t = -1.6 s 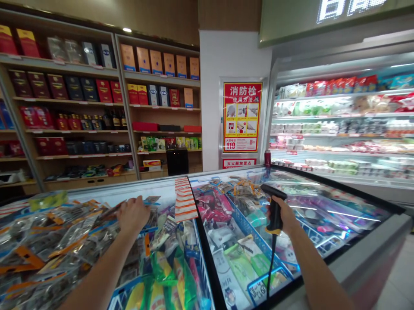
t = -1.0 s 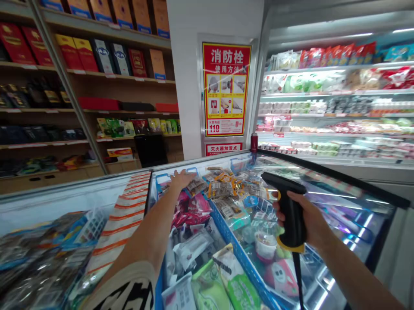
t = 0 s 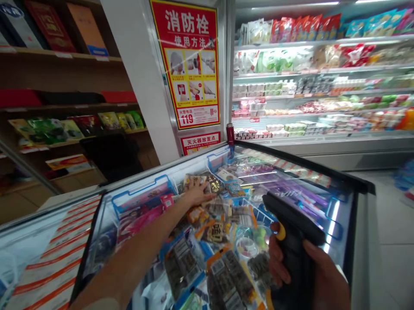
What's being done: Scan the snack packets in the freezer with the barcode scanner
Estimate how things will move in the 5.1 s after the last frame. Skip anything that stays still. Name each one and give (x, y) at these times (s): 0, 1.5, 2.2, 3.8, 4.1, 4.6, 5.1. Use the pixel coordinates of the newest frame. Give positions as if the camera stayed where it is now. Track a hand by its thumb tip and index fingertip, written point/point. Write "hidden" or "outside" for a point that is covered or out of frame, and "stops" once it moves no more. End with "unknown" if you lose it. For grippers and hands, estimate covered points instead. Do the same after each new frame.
black and yellow barcode scanner: (296, 252) hidden outside hidden hidden hidden hidden
left hand: (214, 196)/(207, 184) outside outside outside outside outside outside

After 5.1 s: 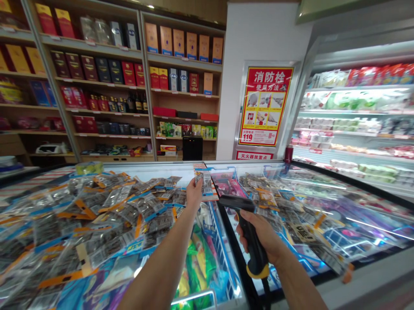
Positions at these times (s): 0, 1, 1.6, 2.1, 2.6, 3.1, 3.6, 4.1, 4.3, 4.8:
black and yellow barcode scanner: (249, 233) (318, 231) (281, 215) (258, 194) (262, 231) (267, 238) (316, 239) (321, 232) (318, 229) (290, 209)
small clear snack packet with blue trim: hidden hidden (238, 199) (236, 188) (221, 183) (220, 183) (190, 188) hidden hidden hidden
clear snack packet with orange trim: hidden hidden hidden hidden hidden hidden hidden (267, 198) (266, 196) (258, 193)
left hand: (202, 179)/(203, 177) (270, 212)/(260, 204) (233, 192)/(233, 188) (236, 184)/(235, 182) (218, 179)/(219, 181) (216, 179)/(218, 182) (193, 186)/(187, 180) (260, 203)/(263, 189) (267, 203)/(273, 199) (251, 180)/(252, 181)
right hand: (240, 211)/(237, 220) (313, 211)/(308, 217) (274, 201)/(273, 204) (254, 183)/(253, 184) (252, 209)/(251, 217) (258, 212)/(255, 220) (305, 216)/(304, 224) (313, 212)/(311, 218) (310, 210)/(308, 216) (278, 199)/(282, 199)

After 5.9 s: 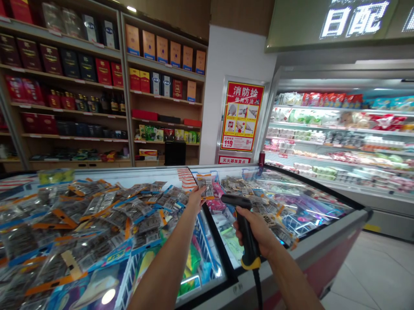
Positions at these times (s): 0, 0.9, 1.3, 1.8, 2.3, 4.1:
black and yellow barcode scanner: (245, 229) (272, 224) (282, 226) (288, 229) (259, 235) (277, 220)
clear snack packet with orange trim: (205, 187) (172, 192) hidden hidden hidden hidden
clear snack packet with blue trim: hidden hidden hidden (238, 199) (214, 194) (170, 195)
left hand: (207, 187)/(205, 185) (173, 192)/(170, 190) (179, 189)/(178, 183) (239, 203)/(234, 198) (212, 184)/(210, 184) (166, 181)/(162, 179)
right hand: (237, 207)/(236, 215) (264, 206)/(265, 215) (274, 209)/(274, 215) (281, 210)/(279, 217) (250, 216)/(250, 222) (271, 206)/(272, 211)

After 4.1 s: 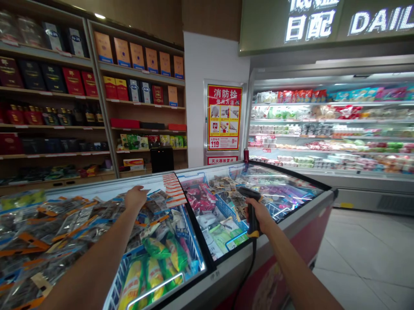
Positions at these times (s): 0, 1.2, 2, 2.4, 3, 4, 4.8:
black and yellow barcode scanner: (252, 210) (248, 223) (238, 227) (256, 214) (283, 219) (263, 225) (246, 221)
small clear snack packet with orange trim: hidden (207, 196) (197, 193) (162, 195) hidden hidden hidden
small clear dark snack packet: hidden hidden hidden hidden hidden (208, 197) (187, 189)
left hand: (148, 189)/(144, 187) (204, 194)/(207, 196) (191, 191)/(195, 191) (162, 192)/(161, 191) (206, 194)/(204, 185) (211, 204)/(210, 201) (191, 198)/(187, 194)
right hand: (246, 199)/(247, 204) (242, 207)/(240, 212) (229, 207)/(229, 216) (250, 198)/(249, 204) (276, 204)/(276, 210) (255, 208)/(254, 214) (238, 203)/(237, 210)

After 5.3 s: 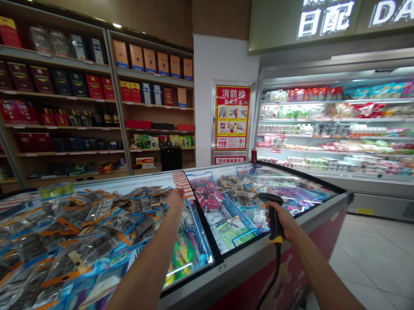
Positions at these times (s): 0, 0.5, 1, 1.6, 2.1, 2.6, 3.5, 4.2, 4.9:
black and yellow barcode scanner: (276, 220) (300, 221) (279, 220) (260, 222) (246, 227) (246, 229) (246, 232) (244, 220) (242, 213)
small clear snack packet with barcode: hidden (246, 199) (226, 200) (213, 196) (204, 190) stops
left hand: (180, 189)/(178, 188) (246, 203)/(245, 198) (230, 204)/(228, 203) (212, 193)/(212, 192) (201, 186)/(200, 185) stops

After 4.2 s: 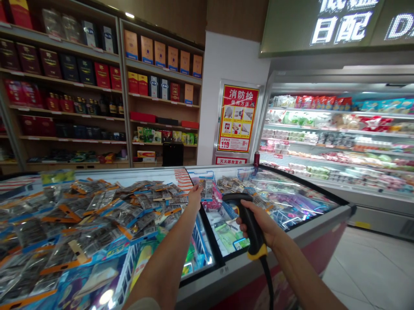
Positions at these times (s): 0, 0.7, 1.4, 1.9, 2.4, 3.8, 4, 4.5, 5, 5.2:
black and yellow barcode scanner: (249, 224) (248, 217) (237, 221) (238, 234) (252, 218) (264, 226) (256, 225) (249, 229) (258, 220) (261, 215)
small clear snack packet with barcode: (206, 189) (207, 188) (208, 188) (208, 189) (177, 183) hidden hidden hidden hidden hidden
small clear snack packet with barcode: hidden hidden hidden hidden hidden (220, 191) (213, 188) (206, 187) (187, 183) (164, 181)
left hand: (204, 185)/(203, 184) (205, 184)/(204, 183) (206, 185)/(205, 184) (205, 185)/(204, 184) (175, 180)/(174, 179) (217, 194)/(218, 190) (209, 192)/(208, 186) (203, 190)/(203, 185) (185, 185)/(184, 180) (161, 183)/(160, 179)
right hand: (241, 201)/(238, 213) (239, 196)/(237, 207) (228, 199)/(227, 209) (228, 206)/(226, 216) (244, 200)/(245, 207) (257, 206)/(254, 213) (247, 204)/(245, 212) (239, 207)/(238, 215) (250, 203)/(250, 209) (255, 200)/(255, 206)

